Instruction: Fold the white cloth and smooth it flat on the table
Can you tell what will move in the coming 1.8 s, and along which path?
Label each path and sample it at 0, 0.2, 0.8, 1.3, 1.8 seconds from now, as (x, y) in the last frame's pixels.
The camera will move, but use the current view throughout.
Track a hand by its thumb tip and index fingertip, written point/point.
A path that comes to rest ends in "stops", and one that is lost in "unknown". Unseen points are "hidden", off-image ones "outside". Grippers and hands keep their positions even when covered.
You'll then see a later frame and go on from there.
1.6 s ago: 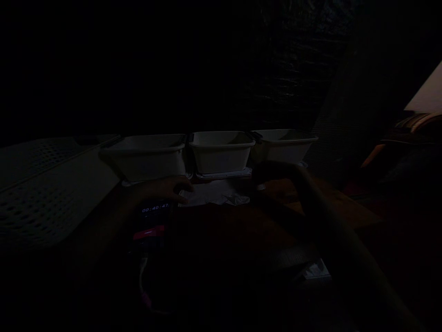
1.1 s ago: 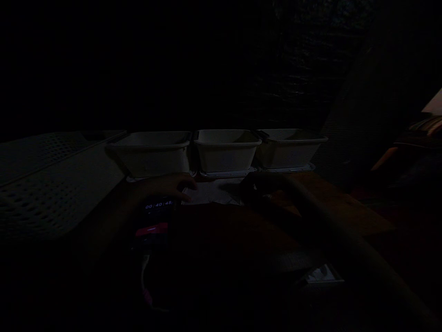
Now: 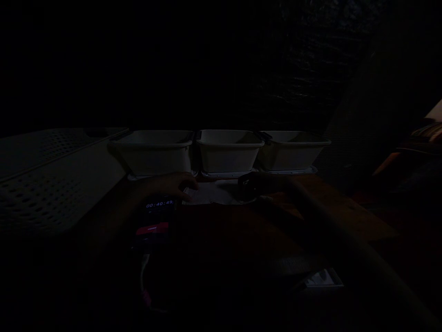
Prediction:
right hand: (247, 194)/(240, 191) (249, 194)/(242, 192) (256, 195)/(245, 192) (259, 197)/(256, 198) (263, 197)/(253, 195)

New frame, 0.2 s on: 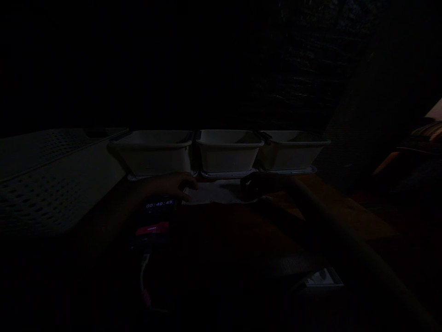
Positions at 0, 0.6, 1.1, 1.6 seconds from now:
right hand: (249, 193)/(242, 192) (256, 195)/(245, 192) (259, 196)/(256, 197) (263, 197)/(253, 194)

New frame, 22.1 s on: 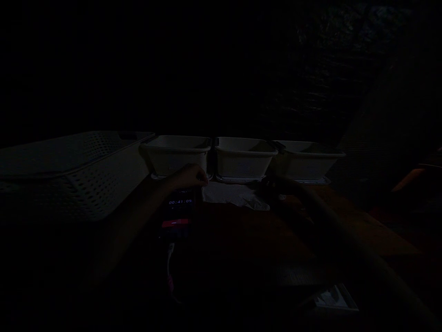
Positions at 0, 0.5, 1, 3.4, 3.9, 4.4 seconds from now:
left hand: (207, 185)/(208, 183) (207, 185)/(209, 179) (210, 182)/(211, 178) (211, 175)/(211, 174) (212, 176)/(211, 175) (211, 179)/(212, 177)

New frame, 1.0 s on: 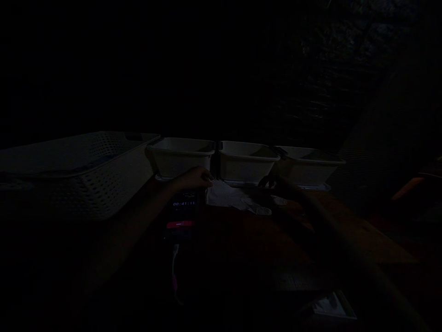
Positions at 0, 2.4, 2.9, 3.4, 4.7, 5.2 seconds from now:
right hand: (263, 182)/(261, 182) (214, 180)/(218, 183) (214, 181)/(216, 181) unknown

